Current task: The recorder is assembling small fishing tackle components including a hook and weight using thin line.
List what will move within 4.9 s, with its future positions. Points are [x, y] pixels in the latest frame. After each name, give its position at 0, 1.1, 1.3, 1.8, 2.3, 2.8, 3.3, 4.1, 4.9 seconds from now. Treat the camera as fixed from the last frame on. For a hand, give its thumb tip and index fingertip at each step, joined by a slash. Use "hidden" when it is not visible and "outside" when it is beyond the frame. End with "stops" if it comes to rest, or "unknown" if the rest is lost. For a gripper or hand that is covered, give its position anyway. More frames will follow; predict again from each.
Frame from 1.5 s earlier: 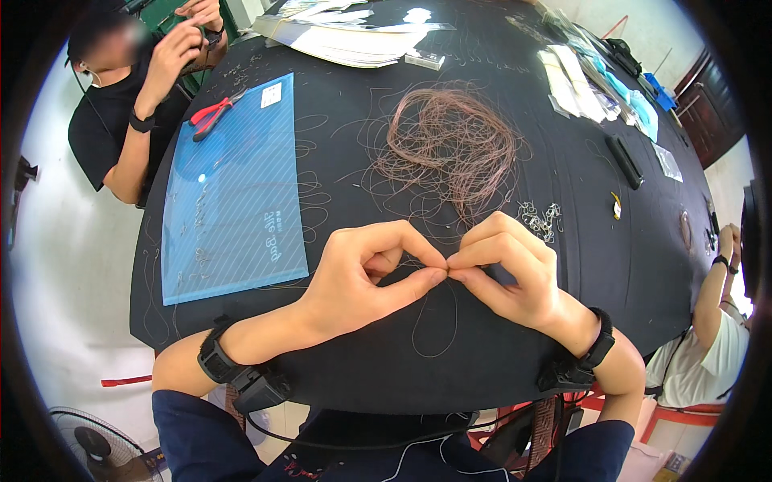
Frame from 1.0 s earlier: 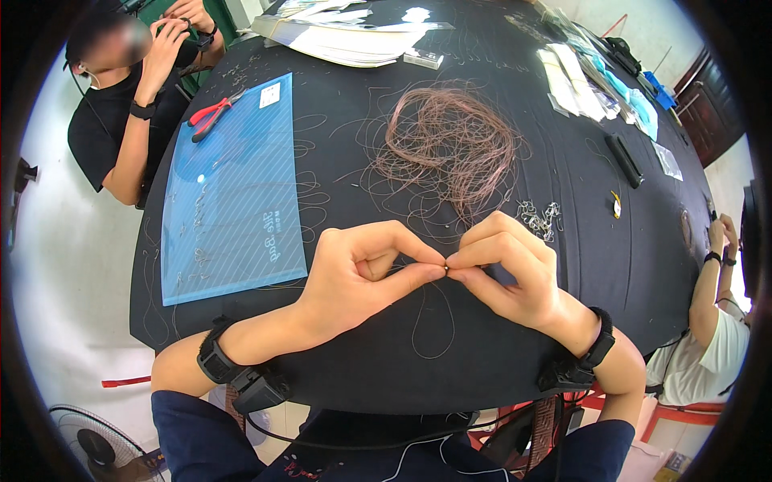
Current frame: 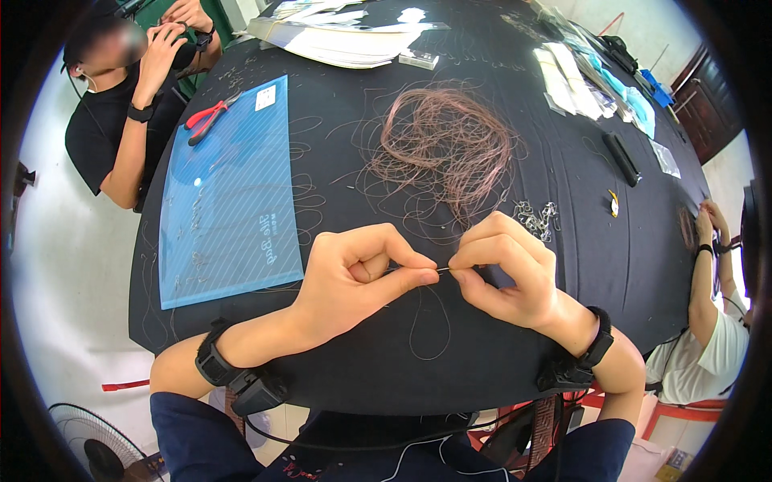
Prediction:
small metal fishing hook: [443, 269] [444, 270] [443, 270] [427, 253] [423, 247] [432, 265] [424, 240] hidden [432, 268]
thin fishing line strand: [429, 328] [428, 327] [429, 328] [426, 336] [429, 337] [432, 341] [451, 245] [460, 296] [433, 302]
left hand: [425, 278]/[420, 267] [430, 273]/[431, 257] [427, 272]/[429, 256] [410, 252]/[408, 235] [407, 249]/[408, 234] [419, 264]/[417, 251] [414, 247]/[411, 236] [422, 383]/[431, 381] [417, 271]/[421, 258]
right hand: [455, 272]/[461, 263] [448, 278]/[456, 267] [447, 276]/[451, 263] [428, 311]/[407, 291] [432, 327]/[403, 305] [439, 328]/[414, 322] [510, 255]/[496, 209] [511, 198]/[494, 163] [454, 267]/[448, 255]

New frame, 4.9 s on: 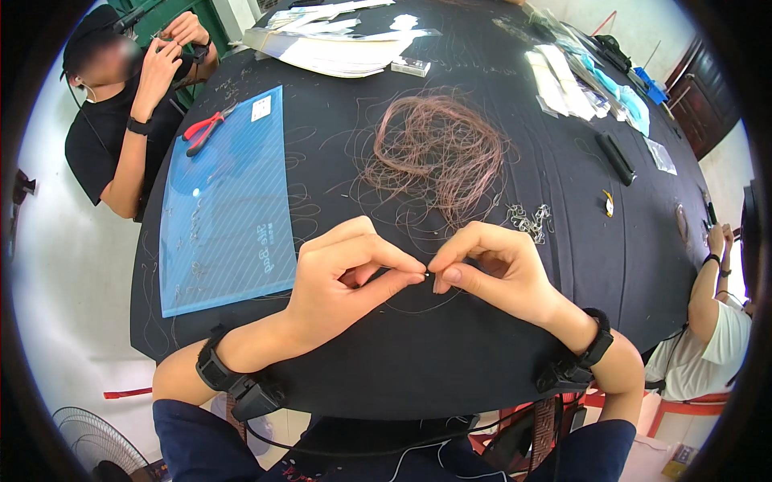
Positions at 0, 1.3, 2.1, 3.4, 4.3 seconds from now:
small metal fishing hook: [427, 274] [434, 314] [426, 274] [440, 311] [424, 268]
thin fishing line strand: [428, 307] [437, 309] [426, 292] [439, 292] [423, 291]
left hand: [412, 277]/[416, 264] [415, 318]/[413, 315] [409, 286]/[408, 283] [424, 315]/[428, 313] [411, 276]/[409, 275]
right hand: [448, 272]/[442, 261] [438, 312]/[447, 285] [426, 317]/[427, 308] [444, 273]/[444, 269] [438, 320]/[432, 312]

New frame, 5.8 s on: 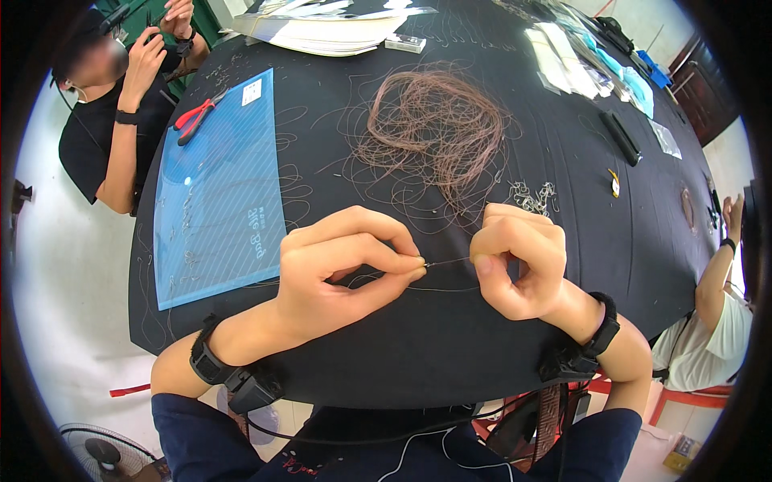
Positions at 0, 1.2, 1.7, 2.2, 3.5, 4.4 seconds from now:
thin fishing line strand: [450, 261] [431, 275] [438, 274] [442, 277] [440, 296] [438, 297]
right hand: [478, 256]/[478, 259] [453, 296]/[454, 286] [457, 285]/[458, 276] [460, 280]/[462, 274] [458, 272]/[452, 267] [464, 271]/[463, 276]

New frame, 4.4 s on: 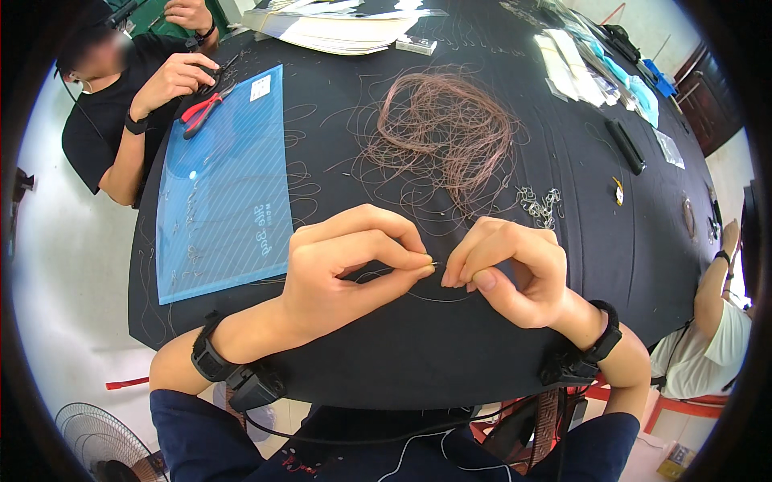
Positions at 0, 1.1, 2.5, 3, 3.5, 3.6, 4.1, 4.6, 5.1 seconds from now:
small metal fishing hook: [435, 264] [440, 291] [424, 256] [419, 255] [423, 257] [424, 257] [434, 281] [446, 315] [432, 262]
thin fishing line strand: [444, 300] [438, 284] [442, 286] [436, 282] [433, 285] [434, 285] [459, 293] [440, 296] [428, 287]
left hand: [411, 269]/[420, 260] [423, 294]/[424, 288] [404, 262]/[402, 258] [399, 261]/[398, 255] [405, 265]/[405, 257] [407, 265]/[408, 258] [416, 278]/[417, 274] [424, 316]/[427, 309] [412, 267]/[417, 262]
right hand: [470, 274]/[470, 279] [428, 288]/[434, 280] [462, 295]/[465, 295] [462, 280]/[466, 279] [453, 313]/[457, 313] [454, 314]/[459, 315] [474, 296]/[478, 295] [441, 277]/[441, 269] [438, 322]/[434, 316]

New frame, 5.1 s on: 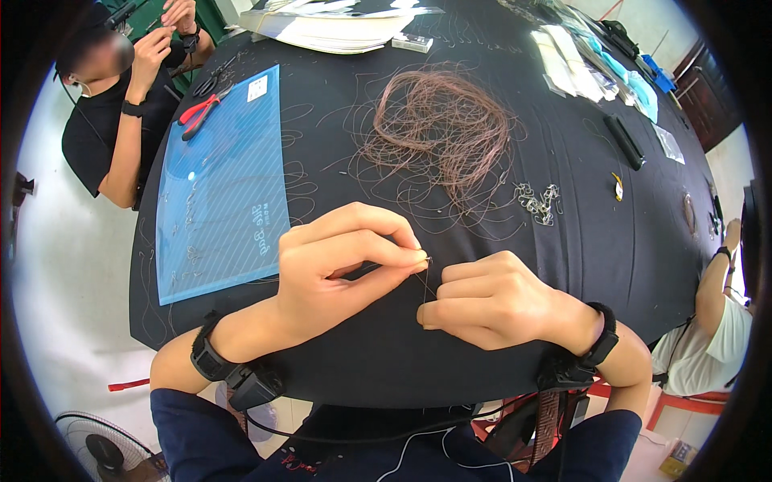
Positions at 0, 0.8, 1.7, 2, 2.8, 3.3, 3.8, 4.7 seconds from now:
small metal fishing hook: [429, 259] [440, 299] [440, 302] [441, 302] [439, 291] [439, 293] [426, 258] [432, 279]
thin fishing line strand: [426, 284] [440, 283] [437, 283] [437, 286] [439, 280] [443, 276] [441, 283] [430, 271]
left hand: [409, 264]/[413, 259] [427, 302]/[420, 295] [424, 306]/[429, 299] [423, 304]/[428, 297] [421, 294]/[423, 285] [421, 297]/[423, 288] [407, 264]/[408, 259] [416, 279]/[413, 274]
right hand: [436, 320]/[432, 314] [450, 267]/[448, 260] [445, 265]/[447, 260] [445, 270]/[445, 264] [454, 273]/[453, 270] [461, 260]/[459, 259] [462, 307]/[471, 311] [435, 272]/[444, 264]

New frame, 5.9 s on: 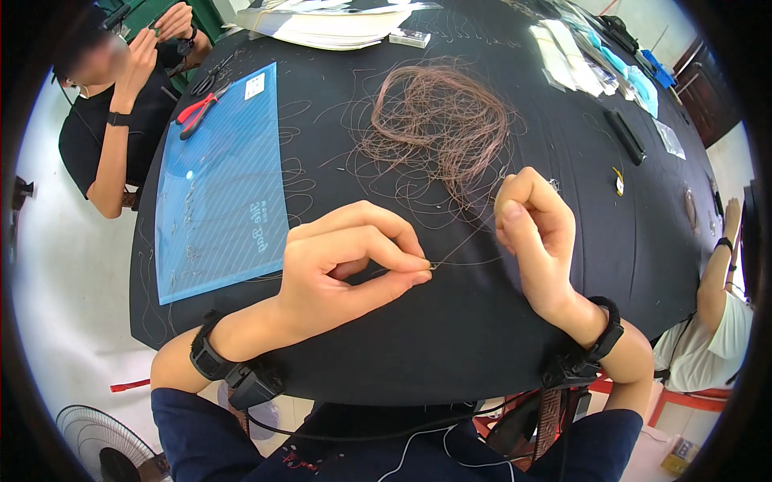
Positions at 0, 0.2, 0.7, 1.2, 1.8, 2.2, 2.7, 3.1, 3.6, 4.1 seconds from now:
small metal fishing hook: [433, 268] [441, 296] [427, 261] [433, 260] [447, 328] [435, 270] [426, 247] [423, 242] [426, 255] [431, 265]
thin fishing line strand: [463, 242] [453, 258] [425, 280] [436, 295] [459, 290] [432, 279] [424, 269] [426, 267] [451, 278] [455, 287]
left hand: [416, 276]/[416, 269] [425, 303]/[425, 294] [411, 269]/[406, 261] [415, 263]/[415, 258] [431, 323]/[418, 316] [415, 274]/[417, 269] [405, 254]/[407, 247] [403, 246]/[405, 237] [410, 256]/[409, 248] [407, 271]/[414, 261]
right hand: [497, 208]/[500, 221] [469, 218]/[474, 225] [442, 307]/[437, 298] [449, 337]/[458, 332] [479, 256]/[475, 257] [480, 290]/[484, 302] [460, 274]/[453, 288] [457, 286]/[455, 301] [508, 269]/[506, 287] [512, 273]/[508, 291]

